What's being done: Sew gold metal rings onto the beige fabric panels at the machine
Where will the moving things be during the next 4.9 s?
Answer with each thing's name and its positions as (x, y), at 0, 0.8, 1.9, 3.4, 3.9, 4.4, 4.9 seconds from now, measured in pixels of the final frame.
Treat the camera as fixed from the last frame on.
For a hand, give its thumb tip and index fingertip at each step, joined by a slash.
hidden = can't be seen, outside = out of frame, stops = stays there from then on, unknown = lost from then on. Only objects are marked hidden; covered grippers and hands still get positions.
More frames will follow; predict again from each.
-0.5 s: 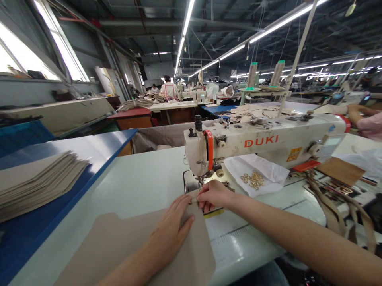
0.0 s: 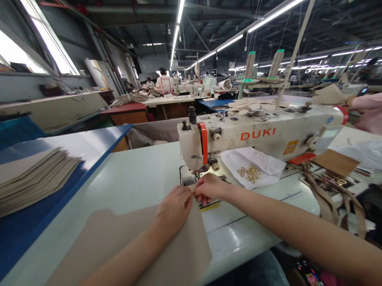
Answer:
beige fabric panel: (136, 245) (138, 238) (141, 234) (154, 212) (155, 208) (152, 217) (151, 218)
left hand: (191, 195)/(193, 202) (190, 195)/(194, 200) (193, 193)/(196, 199) (197, 181)/(202, 183) (197, 182)/(201, 182) (195, 187)/(199, 183) (193, 189)/(200, 186)
right hand: (195, 195)/(196, 198) (199, 211)/(201, 210) (198, 213)/(199, 214) (203, 194)/(202, 194) (203, 193)/(202, 193) (202, 202)/(204, 200) (203, 201)/(203, 201)

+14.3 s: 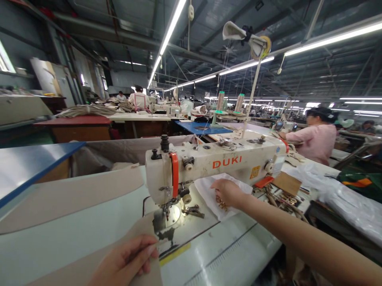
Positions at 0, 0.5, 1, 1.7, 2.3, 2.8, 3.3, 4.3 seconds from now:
beige fabric panel: (93, 269) (92, 273) outside outside stops
small beige fabric strip: hidden hidden hidden hidden (145, 247) (145, 249) (147, 249) (143, 256)
left hand: (155, 248)/(159, 249) (155, 250)/(159, 250) (154, 250)/(159, 252) (156, 257)/(158, 263) (142, 253)/(145, 263) (142, 255)/(144, 267) (145, 256)/(150, 263) (150, 248)/(149, 249)
right hand: (219, 190)/(213, 190) (211, 194)/(211, 189) (211, 194)/(212, 190) (187, 242)/(179, 243) (153, 249)/(150, 246) (157, 245)/(150, 244) (161, 249)/(148, 254) (148, 252)/(155, 248)

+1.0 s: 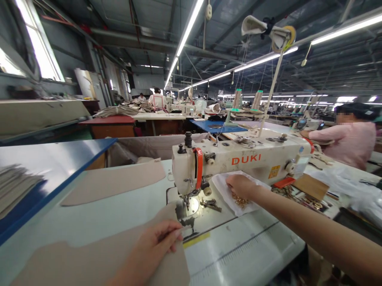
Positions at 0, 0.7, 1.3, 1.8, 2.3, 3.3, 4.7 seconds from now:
beige fabric panel: (110, 258) (94, 284) stops
left hand: (179, 232)/(182, 235) (181, 238)/(182, 243) (170, 232)/(172, 241) (169, 234)/(172, 244) (172, 235)/(176, 242) (176, 229)/(174, 231) (168, 239)/(171, 239)
right hand: (227, 190)/(228, 186) (207, 230)/(200, 229) (179, 231)/(176, 228) (181, 228)/(176, 226) (185, 232)/(175, 234) (175, 232)/(180, 230) (182, 236)/(180, 241)

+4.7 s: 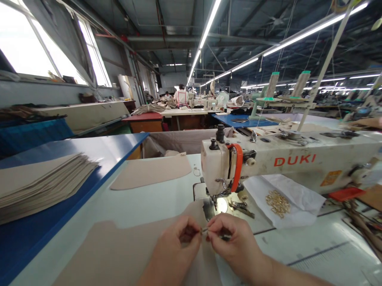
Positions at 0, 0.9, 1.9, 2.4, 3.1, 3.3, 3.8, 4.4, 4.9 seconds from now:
beige fabric panel: (138, 256) (138, 256) (133, 271) outside (130, 284) (131, 282) (131, 284) (127, 283) (130, 280)
left hand: (198, 237)/(200, 238) (204, 231)/(206, 236) (191, 241)/(195, 213) (194, 238)/(199, 231) (200, 231)/(204, 239) (201, 230)/(204, 238) (202, 230)/(205, 238) (203, 229)/(206, 237) (204, 227)/(208, 235)
right hand: (212, 237)/(210, 242) (210, 233)/(208, 239) (213, 229)/(212, 233) (206, 230)/(207, 234) (214, 227)/(211, 232) (215, 236)/(211, 239) (221, 251)/(218, 249) (210, 265)/(213, 264) (210, 265)/(212, 263)

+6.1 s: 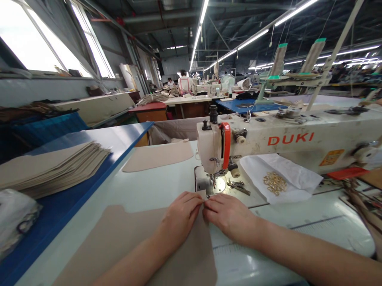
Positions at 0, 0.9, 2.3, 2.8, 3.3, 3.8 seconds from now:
beige fabric panel: (140, 245) (166, 208) (165, 217) (165, 213) (165, 207) (163, 213)
left hand: (200, 204)/(207, 206) (212, 183)/(216, 187) (210, 193)/(214, 187) (209, 195)/(216, 188) (209, 192)/(216, 187) (210, 191)/(214, 186)
right hand: (207, 220)/(208, 219) (219, 198)/(217, 197) (218, 207)/(218, 205) (217, 206)/(218, 205) stops

